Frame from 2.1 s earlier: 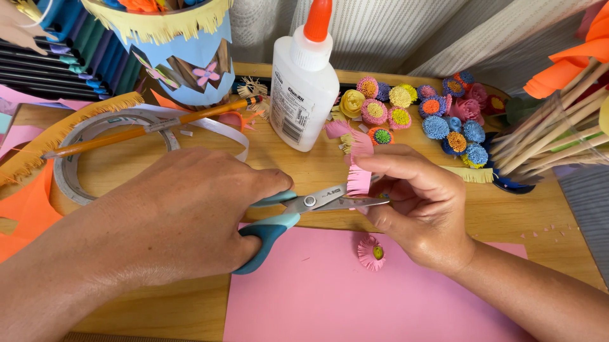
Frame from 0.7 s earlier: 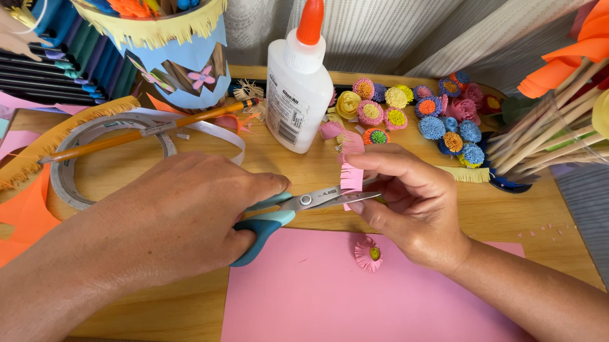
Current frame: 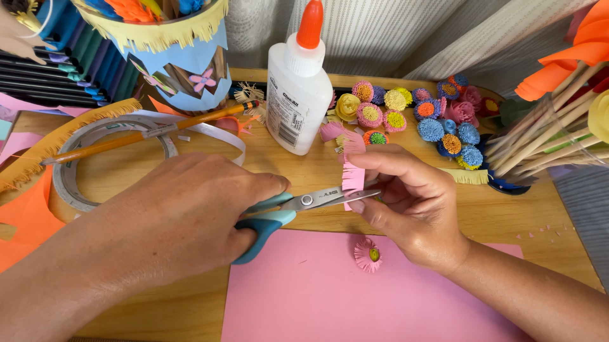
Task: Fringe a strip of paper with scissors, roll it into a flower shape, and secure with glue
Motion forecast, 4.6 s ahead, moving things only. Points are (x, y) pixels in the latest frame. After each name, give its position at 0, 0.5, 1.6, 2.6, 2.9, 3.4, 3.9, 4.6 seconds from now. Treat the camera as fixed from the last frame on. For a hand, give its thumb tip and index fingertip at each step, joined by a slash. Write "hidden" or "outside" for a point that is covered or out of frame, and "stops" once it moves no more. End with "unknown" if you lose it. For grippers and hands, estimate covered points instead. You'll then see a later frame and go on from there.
pink fringed paper strip: (353, 166) (360, 164) (355, 164) (354, 163) (358, 161) (357, 160) (364, 154) (354, 162)
left hand: (236, 226)/(247, 221) (241, 238)/(252, 216) (241, 238)/(246, 230) (234, 229)/(245, 226) (235, 238)/(248, 209) (240, 238)/(251, 212) (233, 235)/(236, 213) (243, 240)/(241, 230)
right hand: (350, 205)/(354, 160) (363, 201)/(364, 159) (355, 209)/(358, 170) (354, 207)/(357, 168) (358, 203)/(361, 162) (364, 203)/(361, 163) (360, 197)/(367, 174) (356, 204)/(355, 177)

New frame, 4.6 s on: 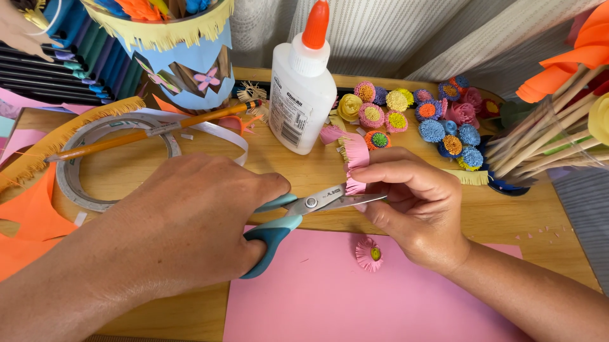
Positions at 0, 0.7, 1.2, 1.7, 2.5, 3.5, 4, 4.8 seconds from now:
left hand: (246, 239)/(244, 228) (241, 235)/(245, 229) (238, 234)/(242, 229) (242, 232)/(253, 219) (240, 232)/(264, 206) (237, 230)/(248, 219) (237, 230)/(252, 216) (235, 232)/(243, 225)

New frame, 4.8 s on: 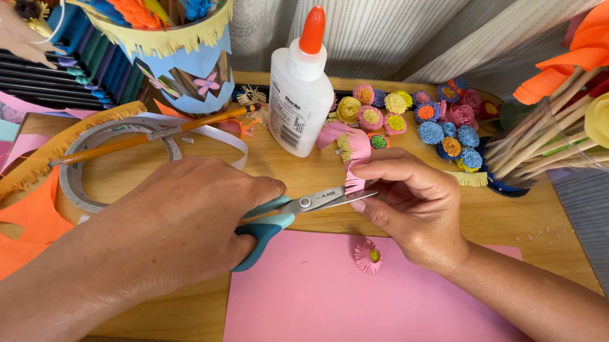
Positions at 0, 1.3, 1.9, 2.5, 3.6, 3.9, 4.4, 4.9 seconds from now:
teal-handled scissors: (299, 205) (302, 203) (327, 187) (359, 216) (372, 219) stops
pink fringed paper strip: (360, 159) (361, 158) (368, 131) (411, 153) (428, 146) (410, 151) (399, 152) (397, 151)
left hand: (235, 234)/(243, 228) (238, 235)/(244, 230) (292, 229)/(321, 199) (314, 265)/(357, 201) (374, 266)/(362, 217) (367, 265)/(358, 218) (378, 265)/(364, 224) (360, 268)/(358, 226)
right hand: (355, 205)/(357, 173) (356, 203)/(359, 171) (385, 190)/(395, 160) (445, 183)/(444, 175) (451, 172)/(454, 167) (436, 176)/(439, 170) (426, 180)/(436, 174) (425, 182)/(434, 173)

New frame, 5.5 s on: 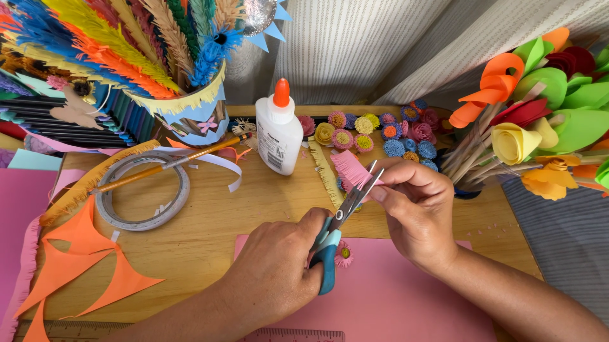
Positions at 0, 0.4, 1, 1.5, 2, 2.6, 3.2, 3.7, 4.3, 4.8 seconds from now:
left hand: (315, 262)/(323, 235) (313, 262)/(323, 234) (334, 261)/(322, 233) (316, 262)/(321, 237) (309, 261)/(318, 240) stops

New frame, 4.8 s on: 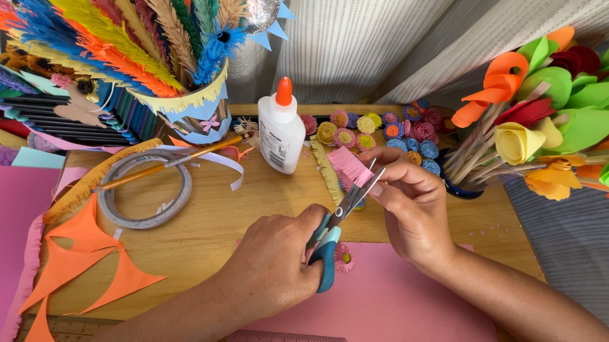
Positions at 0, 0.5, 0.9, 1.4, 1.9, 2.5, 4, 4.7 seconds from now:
teal-handled scissors: (336, 217) (337, 217) (335, 217) (335, 215) (335, 216) (335, 217) (323, 224) (323, 222)
left hand: (313, 262)/(318, 243) (314, 260)/(319, 239) (310, 259)/(319, 239) (311, 260)/(320, 238) (311, 261)/(321, 237) (311, 258)/(322, 237) (289, 264)/(305, 237) (285, 261)/(289, 248)
right hand: (370, 188)/(372, 184) (370, 187)/(372, 183) (369, 186)/(371, 180) (371, 184)/(374, 179) (368, 189)/(371, 185) (368, 186)/(372, 183) (374, 204)/(358, 182) (369, 201)/(356, 179)

